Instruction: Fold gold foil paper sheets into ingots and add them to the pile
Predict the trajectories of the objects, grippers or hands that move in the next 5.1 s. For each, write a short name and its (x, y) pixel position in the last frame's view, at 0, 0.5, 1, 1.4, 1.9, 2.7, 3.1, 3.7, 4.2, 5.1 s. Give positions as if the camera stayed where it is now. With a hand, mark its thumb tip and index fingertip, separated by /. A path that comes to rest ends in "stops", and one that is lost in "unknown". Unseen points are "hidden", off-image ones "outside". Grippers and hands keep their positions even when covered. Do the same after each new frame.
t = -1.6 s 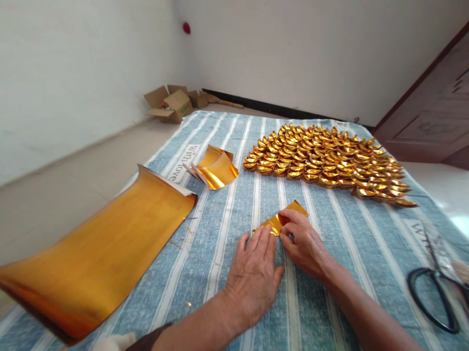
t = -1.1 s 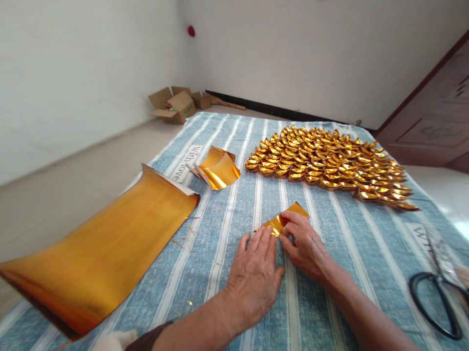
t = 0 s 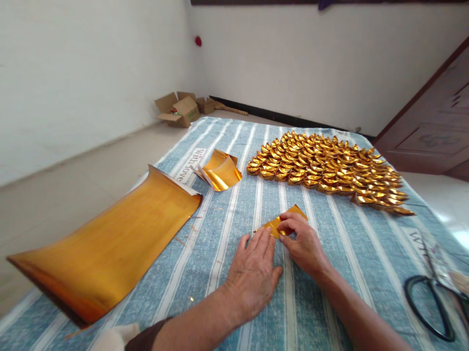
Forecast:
small folded gold foil sheet: (281, 222) (281, 223) (281, 223) (281, 224) (282, 224) (280, 225) (280, 224) (283, 222) (284, 223) (291, 224)
left hand: (283, 266)/(276, 238) (283, 268)/(276, 238) (279, 267)/(276, 237) (279, 267)/(277, 238) (283, 269)/(280, 238) (279, 268)/(270, 236) (262, 263)/(256, 235) (269, 231)/(266, 231) (266, 229)/(268, 226) (276, 236)/(285, 240)
right hand: (281, 234)/(278, 233) (281, 233)/(274, 238) (281, 233)/(274, 239) (281, 233)/(274, 239) (281, 235)/(275, 240) (280, 234)/(276, 238) (280, 234)/(276, 237) (279, 234)/(277, 238) (296, 215)/(300, 214) (302, 220)/(302, 215)

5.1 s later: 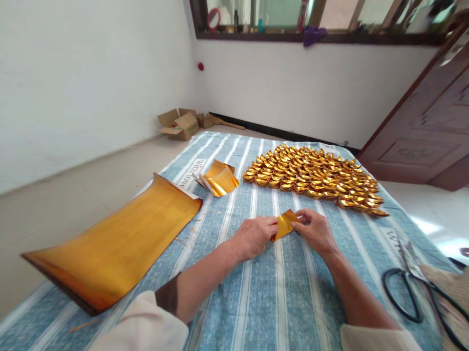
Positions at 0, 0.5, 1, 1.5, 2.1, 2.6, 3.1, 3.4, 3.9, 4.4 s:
small folded gold foil sheet: (283, 225) (286, 231) (284, 232) (277, 242) (273, 243) (271, 243) (271, 234) stops
left hand: (269, 236)/(277, 240) (271, 237)/(274, 238) (270, 230)/(268, 227) (273, 230)/(276, 236) (277, 234)/(281, 235) unknown
right hand: (293, 222)/(293, 217) (299, 233)/(296, 218) (298, 239)/(299, 238) (289, 265)/(293, 263) (282, 243)/(278, 241) (277, 251)/(269, 239) (276, 245)/(271, 241) (275, 239)/(277, 244) (273, 235)/(277, 240) (272, 238)/(277, 242)

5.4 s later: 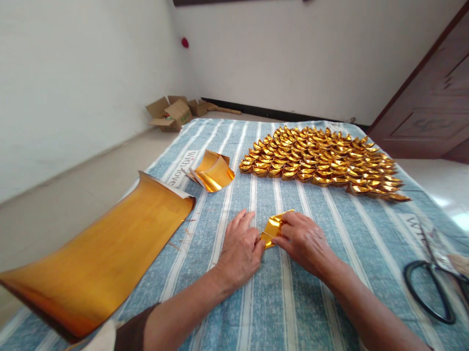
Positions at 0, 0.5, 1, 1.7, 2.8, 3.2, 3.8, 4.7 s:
left hand: (259, 241)/(257, 248) (259, 242)/(257, 248) (259, 241)/(257, 247) (259, 241)/(258, 247) (259, 239)/(264, 239) (259, 240)/(264, 239) (259, 240)/(263, 240) (255, 252)/(264, 240)
right hand: (274, 236)/(281, 238) (275, 235)/(281, 238) (274, 235)/(281, 238) (273, 236)/(279, 236) (300, 234)/(283, 215) (298, 234)/(284, 206) (277, 234)/(276, 216) (275, 238)/(277, 230)

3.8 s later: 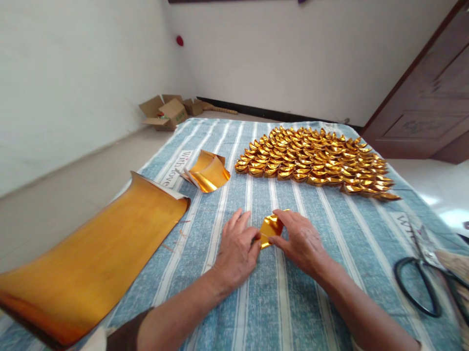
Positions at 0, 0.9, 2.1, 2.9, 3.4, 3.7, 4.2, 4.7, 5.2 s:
left hand: (255, 240)/(258, 240) (251, 253)/(260, 240) (260, 249)/(260, 240) (257, 249)/(259, 240) (255, 248)/(260, 241) (259, 245)/(257, 239) (260, 239)/(259, 230) (255, 225)/(256, 229) (259, 245)/(259, 245)
right hand: (272, 234)/(271, 217) (270, 238)/(273, 230) (262, 242)/(270, 229) (280, 235)/(275, 230) (284, 233)/(273, 230) (281, 218)/(272, 219) (279, 219)/(276, 220) (284, 224)/(282, 223) (280, 240)/(279, 241)

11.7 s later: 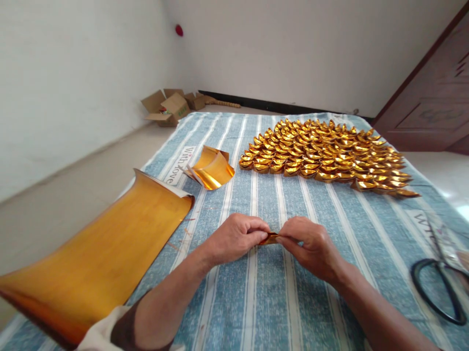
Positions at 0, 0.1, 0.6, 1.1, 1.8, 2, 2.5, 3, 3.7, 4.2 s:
small folded gold foil sheet: (271, 238) (271, 238) (273, 238) (274, 239) (274, 240) (275, 240) (279, 247) (277, 246) (277, 221) (278, 221)
left hand: (264, 236)/(273, 242) (264, 237)/(273, 243) (270, 246)/(275, 248) (273, 244)/(272, 248) (270, 243)/(274, 245) (269, 244)/(274, 248) (274, 250)/(278, 250) (278, 242)/(277, 228) (270, 222)/(257, 207) (273, 226)/(272, 220)
right hand: (280, 236)/(282, 247) (279, 236)/(282, 247) (278, 236)/(282, 248) (279, 237)/(279, 246) (278, 238)/(273, 245) (277, 239)/(272, 246) (279, 241)/(277, 252) (281, 239)/(277, 248) (282, 221)/(278, 226) (281, 220)/(277, 225)

